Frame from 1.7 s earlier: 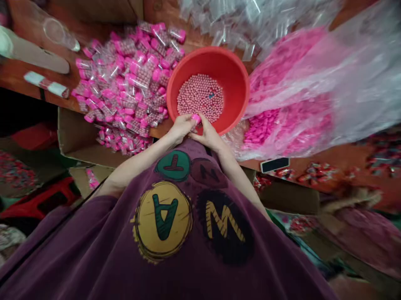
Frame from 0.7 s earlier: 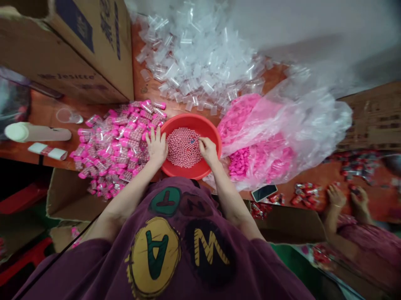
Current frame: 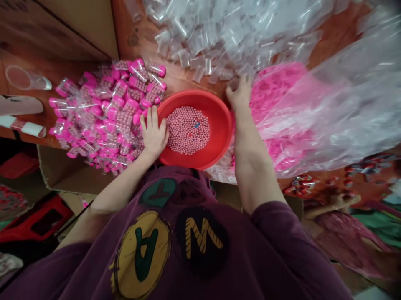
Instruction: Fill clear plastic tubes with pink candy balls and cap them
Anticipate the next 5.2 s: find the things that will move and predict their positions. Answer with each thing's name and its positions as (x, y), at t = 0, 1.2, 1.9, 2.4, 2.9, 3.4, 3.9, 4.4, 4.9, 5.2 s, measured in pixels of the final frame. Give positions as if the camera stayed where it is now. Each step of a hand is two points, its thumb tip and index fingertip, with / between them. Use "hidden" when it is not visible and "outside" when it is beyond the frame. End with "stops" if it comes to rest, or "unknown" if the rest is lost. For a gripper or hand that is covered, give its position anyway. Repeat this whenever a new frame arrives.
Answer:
clear plastic tube: (234, 83) (179, 140) (186, 147) (187, 157) (186, 153) (186, 159) (187, 160) (188, 161) (189, 159) (198, 155)
left hand: (169, 131)/(167, 120) (170, 125)/(170, 118) (182, 152)/(192, 139) (184, 140)/(194, 141) (185, 136)/(194, 142) (189, 140)/(198, 150) (194, 151)/(194, 154) (190, 155)/(192, 156) (193, 152)/(195, 154) (197, 141)/(207, 148)
right hand: (229, 80)/(235, 74) (170, 140)/(173, 136) (197, 152)/(195, 147) (191, 167)/(187, 161) (191, 160)/(188, 157) (190, 167)/(188, 163) (218, 151)/(217, 146) (238, 146)/(239, 141) (245, 136)/(249, 133) (240, 137)/(243, 133)

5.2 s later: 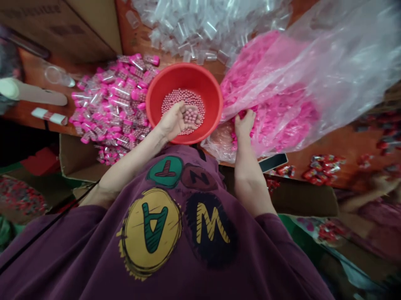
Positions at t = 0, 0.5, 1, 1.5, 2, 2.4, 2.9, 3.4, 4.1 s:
clear plastic tube: (190, 115) (189, 116) (194, 121) (190, 124) (188, 122) (191, 128) (192, 126) (193, 126) (137, 94)
pink plastic cap: hidden (244, 126) (202, 106) (191, 110) (191, 113) (198, 119) (198, 116) (196, 119) (142, 86)
left hand: (186, 97)/(198, 107) (187, 108)/(196, 103) (198, 114)/(200, 115) (197, 113)/(196, 119) (196, 110)/(196, 115) (200, 119)/(197, 125) (196, 113)/(197, 122) (196, 119)/(196, 123) (142, 92)/(144, 85)
right hand: (238, 115)/(240, 110) (239, 119)/(239, 118) (204, 116)/(203, 107) (196, 116)/(194, 114) (196, 123)/(193, 113) (205, 107)/(202, 93) (184, 132)/(193, 110) (186, 130)/(194, 116) (179, 126)/(179, 120)

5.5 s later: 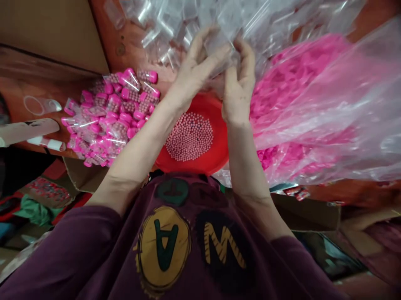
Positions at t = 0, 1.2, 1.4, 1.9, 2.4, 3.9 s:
clear plastic tube: hidden (187, 148) (184, 150) (181, 141) (178, 134) (185, 164)
left hand: (205, 50)/(223, 36) (179, 146)/(179, 145) (179, 145)/(181, 141) (173, 148)/(173, 140) (160, 156)/(162, 151) (184, 164)/(188, 163)
right hand: (226, 75)/(231, 50) (185, 152)/(184, 141) (184, 157)/(180, 147) (202, 137)/(201, 133) (177, 132)/(178, 130) (188, 169)/(187, 165)

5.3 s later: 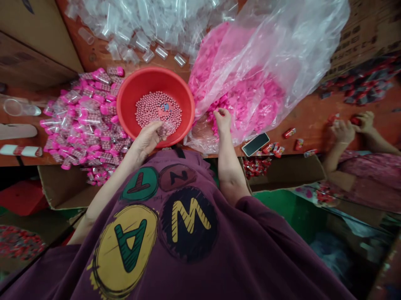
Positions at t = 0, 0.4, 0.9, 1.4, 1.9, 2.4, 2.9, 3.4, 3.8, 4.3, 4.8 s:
clear plastic tube: (164, 129) (174, 124) (168, 124) (169, 124) (169, 126) (167, 124) (172, 128) (170, 131) (159, 132) (114, 134) hidden
pink plastic cap: (217, 112) (186, 116) (176, 119) (172, 117) (171, 120) (172, 119) (173, 121) (173, 127) (152, 132) (116, 128) hidden
left hand: (164, 122)/(162, 124) (182, 123)/(173, 119) (176, 122)/(169, 120) (176, 120)/(173, 122) (175, 115)/(175, 120) (175, 119)/(174, 120) (175, 122)/(174, 125) (174, 129)/(174, 128) (152, 130)/(153, 132) (119, 129)/(115, 126) (135, 136)/(135, 131)
right hand: (215, 111)/(215, 110) (195, 112)/(197, 113) (175, 118)/(175, 114) (174, 117)/(172, 115) (175, 123)/(167, 118) (169, 128)/(170, 114) (169, 131)/(172, 120) (172, 133)/(171, 128) (158, 144)/(157, 126) (161, 123)/(159, 120) (153, 123)/(149, 120)

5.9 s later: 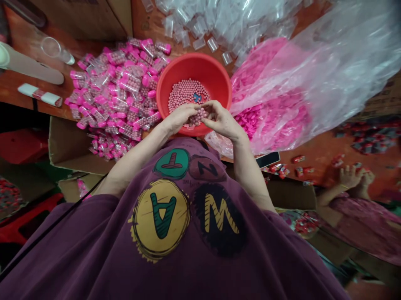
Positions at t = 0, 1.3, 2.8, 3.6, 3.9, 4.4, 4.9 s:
clear plastic tube: (198, 114) (192, 120) (207, 116) (207, 118) (205, 119) (203, 118) (204, 115)
pink plastic cap: hidden (234, 122) (214, 110) (214, 114) (212, 114) (214, 114) (210, 111)
left hand: (198, 114)/(203, 114) (196, 109)/(191, 115) (216, 110)/(213, 112) (214, 111)/(214, 111) (214, 113)/(213, 116) (212, 110)/(210, 112) (215, 110)/(212, 112)
right hand: (199, 120)/(198, 107) (230, 128)/(229, 123) (219, 112)/(214, 109) (220, 118)/(214, 114) (215, 118)/(209, 116) (220, 115)/(220, 102) (215, 116)/(208, 111)

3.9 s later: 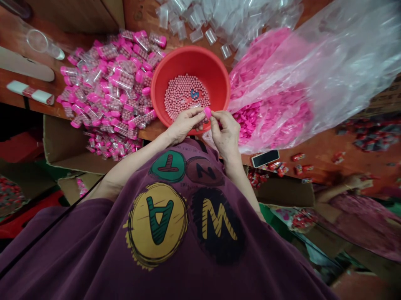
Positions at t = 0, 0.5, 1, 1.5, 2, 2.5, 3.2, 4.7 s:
left hand: (210, 112)/(210, 115) (208, 109)/(206, 111) (212, 108)/(208, 111) (213, 111)/(210, 112) (212, 112)/(211, 111) (214, 121)/(211, 113) (209, 127)/(202, 121) (210, 115)/(203, 121)
right hand: (212, 117)/(206, 114) (216, 114)/(216, 100) (211, 115)/(204, 109) (212, 116)/(204, 110) (215, 117)/(207, 110) (212, 117)/(209, 117) (209, 124)/(201, 114) (194, 128)/(201, 107)

